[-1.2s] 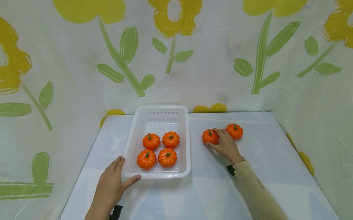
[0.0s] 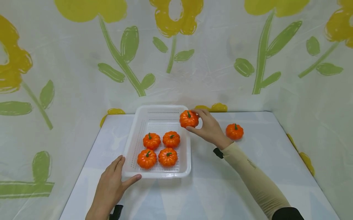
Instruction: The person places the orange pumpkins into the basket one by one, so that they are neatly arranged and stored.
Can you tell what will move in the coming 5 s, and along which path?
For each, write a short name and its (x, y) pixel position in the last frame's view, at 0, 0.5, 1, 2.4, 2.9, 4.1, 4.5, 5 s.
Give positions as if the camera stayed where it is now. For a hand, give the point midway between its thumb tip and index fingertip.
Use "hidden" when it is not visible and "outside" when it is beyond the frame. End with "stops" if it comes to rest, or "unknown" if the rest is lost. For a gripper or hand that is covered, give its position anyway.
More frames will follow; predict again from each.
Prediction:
small orange pumpkin: (189, 119) (174, 113) (163, 113) (155, 123) (155, 126) stops
right hand: (188, 120) (172, 113) (161, 112) (154, 123) (154, 126) (152, 123) (158, 118) (170, 117)

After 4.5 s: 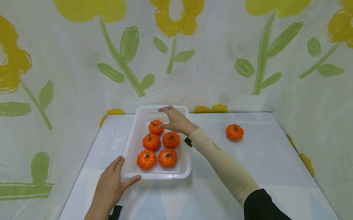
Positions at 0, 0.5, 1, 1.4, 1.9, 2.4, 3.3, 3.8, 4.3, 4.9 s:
small orange pumpkin: (234, 133) (234, 133) (234, 133) (234, 133) (234, 133) (235, 132) (233, 132) (230, 130) (224, 126) (215, 123)
right hand: (158, 119) (170, 117) (192, 120) (214, 119) (234, 127) (234, 131) (232, 131) (230, 129) (224, 126) (215, 122)

